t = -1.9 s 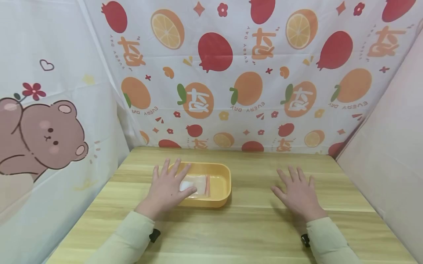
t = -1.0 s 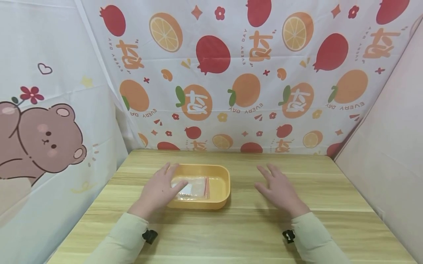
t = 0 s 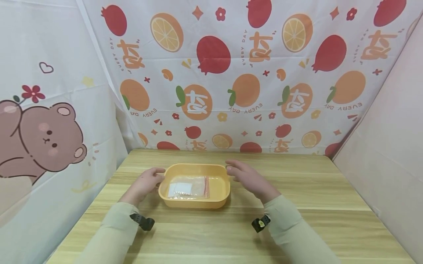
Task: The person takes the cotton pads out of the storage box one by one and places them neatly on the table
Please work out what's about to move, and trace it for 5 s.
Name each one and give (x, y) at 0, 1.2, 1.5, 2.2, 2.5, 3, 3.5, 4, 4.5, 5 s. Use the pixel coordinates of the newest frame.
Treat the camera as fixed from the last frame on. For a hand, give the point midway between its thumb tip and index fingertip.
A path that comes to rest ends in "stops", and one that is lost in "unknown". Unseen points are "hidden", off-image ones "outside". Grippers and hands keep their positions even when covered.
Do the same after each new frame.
clear zip bag with white cotton pad: (187, 188) (187, 188) (187, 188) (184, 187) (183, 187) (180, 189) (178, 189) (178, 189) (187, 183) (212, 176)
right hand: (214, 165) (194, 173) (192, 174) (190, 173) (189, 173) (186, 174) (180, 185) (178, 192) (183, 175) (208, 163)

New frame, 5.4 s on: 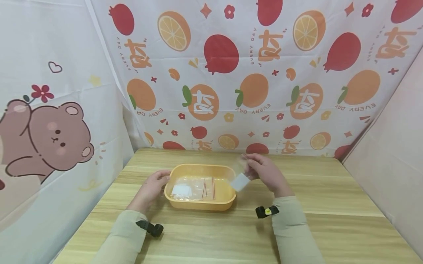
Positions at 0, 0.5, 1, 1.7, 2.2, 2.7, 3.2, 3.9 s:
clear zip bag with white cotton pad: (243, 176) (254, 197) (250, 200) stops
right hand: (233, 160) (239, 179) (234, 185) (235, 181) (235, 174) (229, 167) (220, 168) (203, 175)

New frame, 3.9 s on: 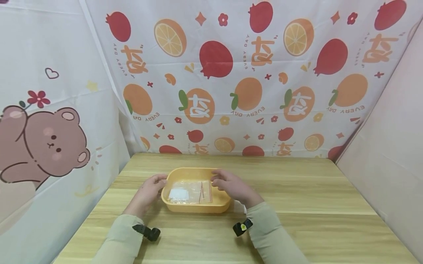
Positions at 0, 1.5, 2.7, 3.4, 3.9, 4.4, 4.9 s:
clear zip bag with white cotton pad: (185, 193) (185, 193) (184, 193) (184, 193) (191, 190) (206, 182) (233, 182)
right hand: (200, 178) (190, 182) (187, 185) (185, 195) (188, 186) (195, 173) (226, 168)

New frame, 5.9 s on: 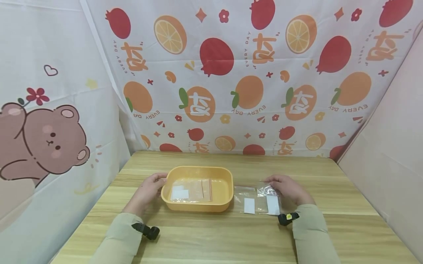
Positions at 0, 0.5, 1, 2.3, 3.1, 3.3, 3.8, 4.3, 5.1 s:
right hand: (257, 184) (257, 185) (258, 182) (220, 171) (193, 176) (191, 177) (189, 177) (186, 185) (183, 191)

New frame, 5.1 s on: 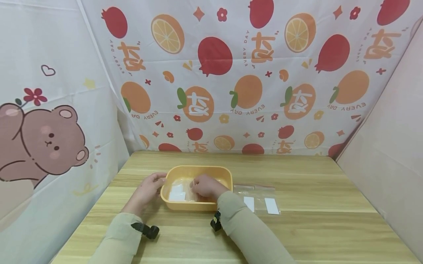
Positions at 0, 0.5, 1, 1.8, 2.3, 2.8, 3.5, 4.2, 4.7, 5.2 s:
clear zip bag with white cotton pad: (182, 192) (187, 190) (199, 178) (236, 167) (270, 174) (290, 183) (294, 200) stops
right hand: (183, 192) (181, 186) (191, 170) (232, 160) (265, 163) (287, 167) (280, 186) (277, 187) (278, 185) (279, 181)

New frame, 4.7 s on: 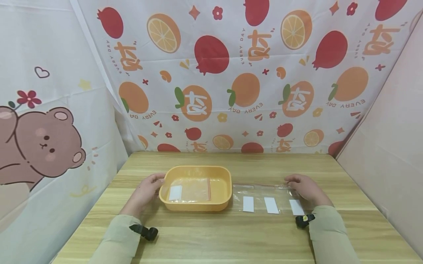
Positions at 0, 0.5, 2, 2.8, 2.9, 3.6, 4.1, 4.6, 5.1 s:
right hand: (277, 183) (278, 180) (212, 173) (193, 179) (193, 179) (192, 178) (192, 177) (193, 176) (192, 181)

